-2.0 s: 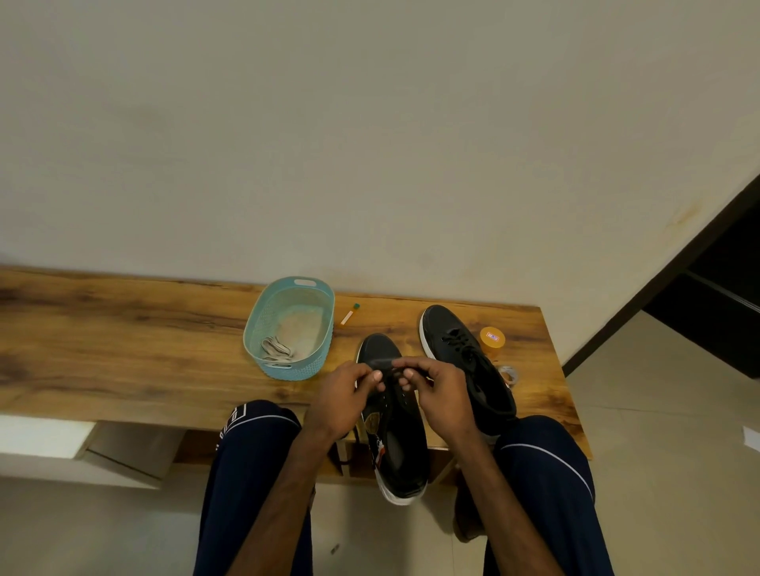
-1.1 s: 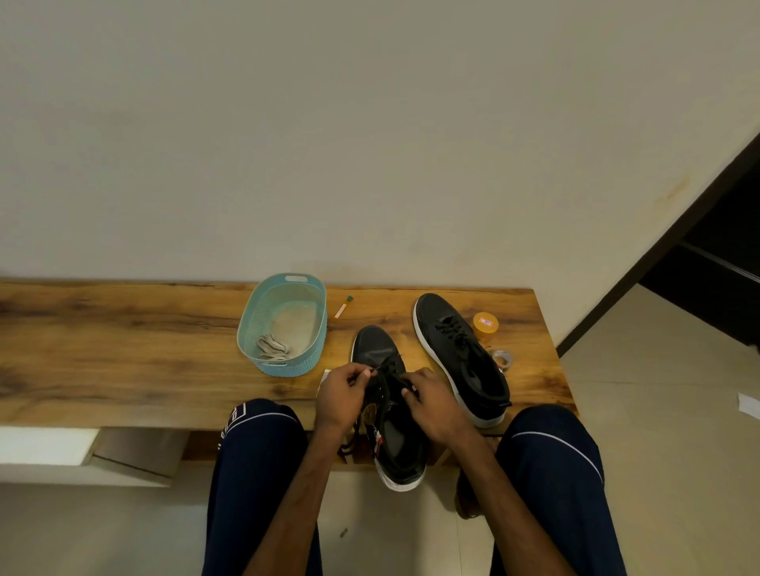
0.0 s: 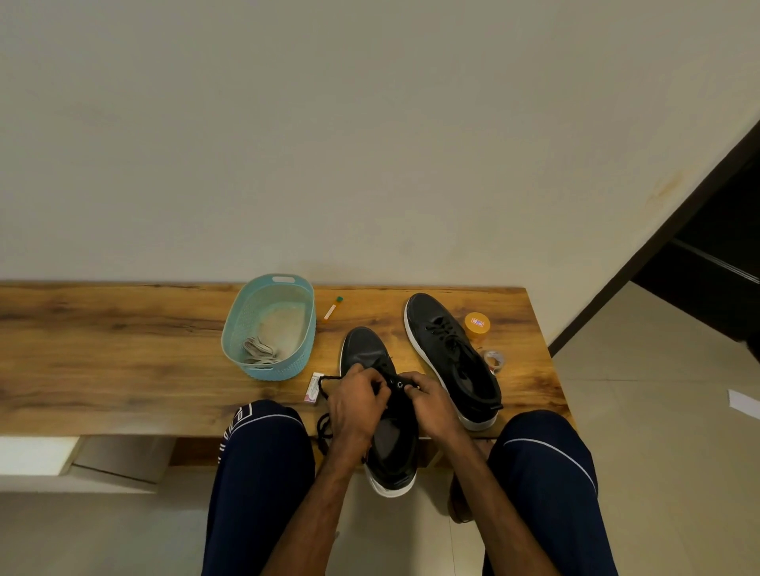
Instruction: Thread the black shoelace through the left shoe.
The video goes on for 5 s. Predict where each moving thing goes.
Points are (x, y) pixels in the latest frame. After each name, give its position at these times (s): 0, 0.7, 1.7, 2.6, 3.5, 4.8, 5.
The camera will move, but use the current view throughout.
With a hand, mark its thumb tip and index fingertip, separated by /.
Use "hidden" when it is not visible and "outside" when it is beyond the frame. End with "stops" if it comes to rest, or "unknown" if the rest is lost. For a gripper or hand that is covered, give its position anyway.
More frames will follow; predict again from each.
black shoelace: (385, 380) (403, 371) (412, 384) (410, 398) (409, 381) (378, 388) (377, 388)
left hand: (385, 381)/(384, 381) (381, 403)/(334, 370) (370, 408)/(347, 397) (367, 400)/(353, 386) (366, 383)/(373, 366) (364, 388)/(374, 388) (369, 386)/(377, 388)
right hand: (408, 387)/(392, 381) (438, 351)/(433, 351) (471, 391)/(462, 393) (416, 400)/(421, 404) (424, 374)/(425, 383) (384, 390)/(383, 390) (384, 388)/(382, 389)

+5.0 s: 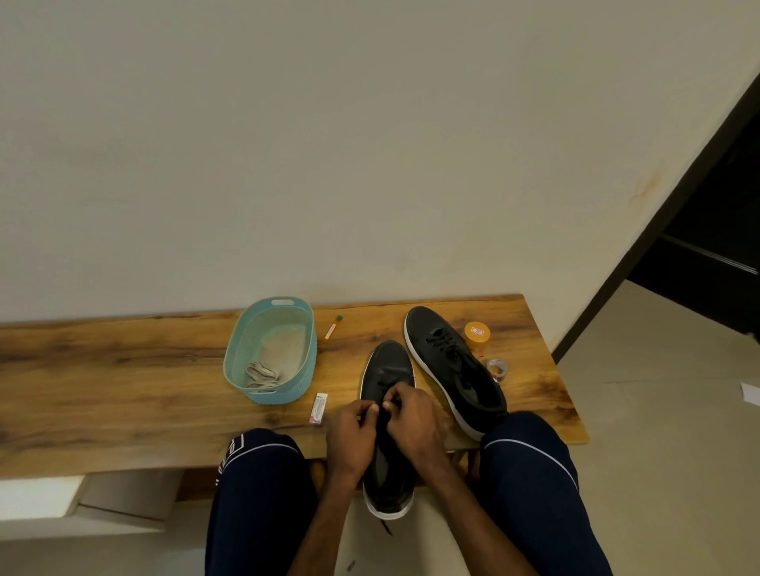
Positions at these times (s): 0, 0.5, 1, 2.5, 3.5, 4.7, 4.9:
black sneaker with white sole: (386, 431) (390, 424) (390, 429) (388, 430) (384, 393) stops
black shoelace: (381, 404) (375, 401) (380, 409) (374, 418) (348, 388) (376, 378) (371, 383)
left hand: (372, 402)/(381, 404) (353, 398)/(362, 399) (372, 418)/(367, 425) (367, 419)/(362, 413) (346, 356)/(355, 347) (371, 372)/(380, 375) (360, 370)/(361, 385)
right hand: (388, 403)/(386, 404) (372, 420)/(390, 398) (376, 426)/(419, 401) (384, 421)/(411, 404) (339, 405)/(335, 391) (376, 378)/(369, 382) (371, 384)/(364, 384)

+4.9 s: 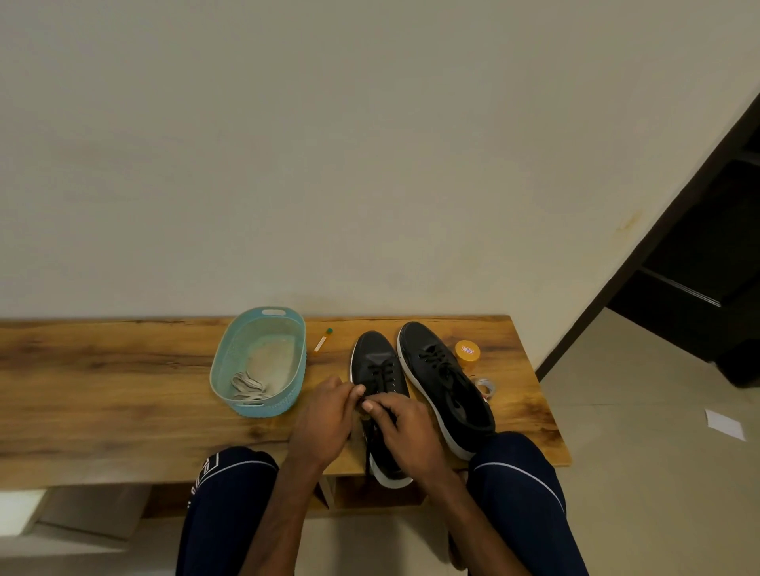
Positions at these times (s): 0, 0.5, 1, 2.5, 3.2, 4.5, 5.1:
black sneaker with white sole: (379, 413) (379, 413) (382, 410) (387, 427) (386, 434) stops
black shoelace: (365, 400) (370, 413) (369, 421) (329, 398) (399, 407) (414, 419) (415, 427)
left hand: (355, 386)/(354, 402) (351, 382)/(352, 360) (363, 392)/(368, 395) (393, 409)/(387, 396) (389, 436)/(356, 415) (381, 431)/(362, 427) (369, 416)/(368, 409)
right hand: (366, 401)/(357, 400) (394, 398)/(389, 392) (385, 412)/(391, 381) (403, 398)/(393, 400) (414, 411)/(411, 410) (428, 396)/(429, 401) (431, 402)/(431, 404)

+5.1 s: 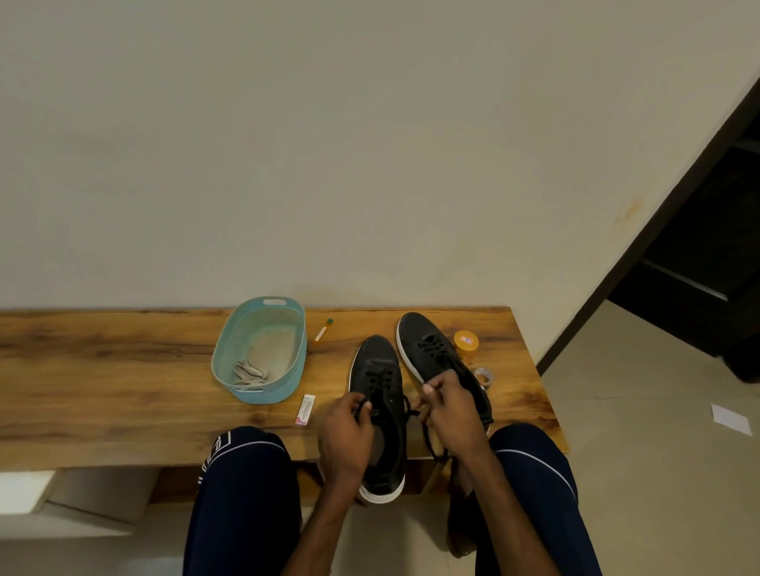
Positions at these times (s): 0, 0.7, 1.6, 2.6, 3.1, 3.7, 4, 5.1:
black shoelace: (411, 412) (369, 398) (337, 417) (334, 416) (367, 406) (342, 412) (329, 383) (383, 411)
left hand: (367, 402)/(365, 395) (360, 399)/(359, 393) (293, 358)/(308, 361) (302, 362)/(302, 394) (356, 410)/(355, 405) (348, 369)/(361, 372) (312, 360)/(319, 350) (378, 413)/(385, 413)
right hand: (427, 389)/(427, 390) (373, 397)/(377, 386) (364, 422)/(409, 372) (367, 421)/(412, 376) (370, 421)/(403, 384) (352, 415)/(362, 391) (348, 423)/(341, 417) (387, 414)/(390, 405)

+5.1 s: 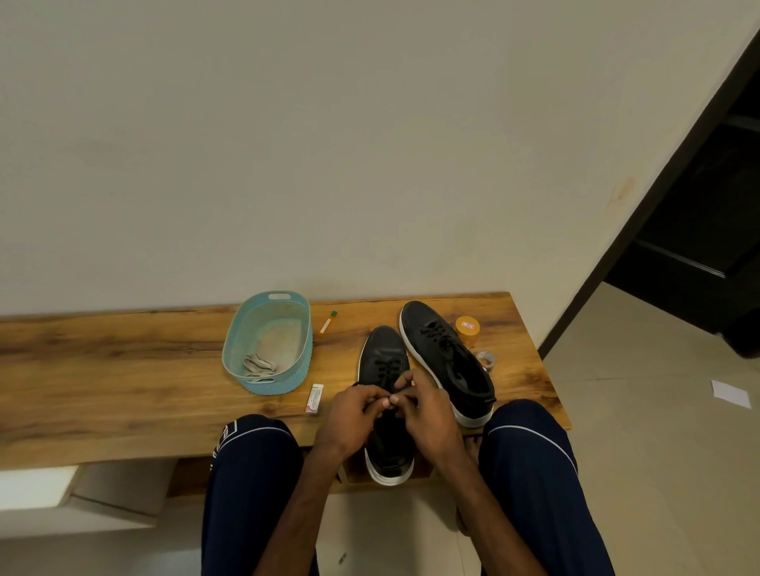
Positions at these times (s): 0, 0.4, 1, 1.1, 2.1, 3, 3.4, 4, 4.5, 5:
black shoelace: (389, 394) (389, 386) (397, 380) (397, 380) (393, 381) (412, 385) (390, 388) (381, 397) (377, 365) (386, 348)
left hand: (385, 397)/(391, 397) (380, 384)/(378, 384) (397, 382)/(393, 382) (398, 382)/(393, 381) (391, 404)/(345, 398) (374, 400)/(363, 404) (346, 394)/(358, 405) (389, 331)/(401, 307) (366, 274)/(366, 231) (394, 272)/(345, 206)
right hand: (394, 397)/(396, 388) (398, 392)/(400, 386) (409, 388)/(402, 384) (408, 388)/(401, 384) (417, 386)/(421, 397) (419, 411)/(422, 417) (428, 407)/(418, 420) (430, 306)/(398, 330) (433, 285)/(446, 257) (437, 259)/(428, 258)

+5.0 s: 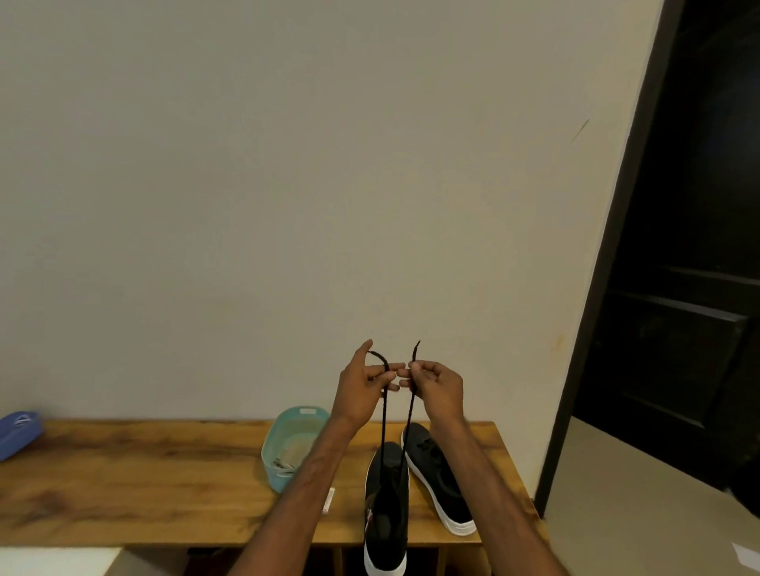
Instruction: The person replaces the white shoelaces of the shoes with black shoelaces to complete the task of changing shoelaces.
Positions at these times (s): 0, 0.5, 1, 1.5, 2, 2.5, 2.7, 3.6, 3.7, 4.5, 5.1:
black shoelace: (385, 418) (395, 400) (387, 405) (384, 417) (367, 426) (384, 417) (382, 393) (383, 515) (380, 510) (387, 488) (386, 489)
left hand: (391, 372)/(368, 339) (402, 353)/(403, 354) (401, 360)/(396, 350) (401, 373)/(392, 372) (389, 373)/(382, 374) (383, 379)/(377, 386) (351, 392)/(351, 394) (353, 515)/(347, 502) (362, 517)/(359, 497) (343, 490)/(339, 486) (367, 489)/(363, 483)
right hand: (413, 367)/(409, 367) (411, 356)/(410, 355) (405, 353)/(397, 361) (402, 362)/(400, 361) (395, 383)/(389, 377) (393, 385)/(393, 380) (428, 391)/(428, 387) (404, 519)/(407, 507) (398, 518)/(403, 503) (446, 493)/(448, 490) (406, 490)/(408, 491)

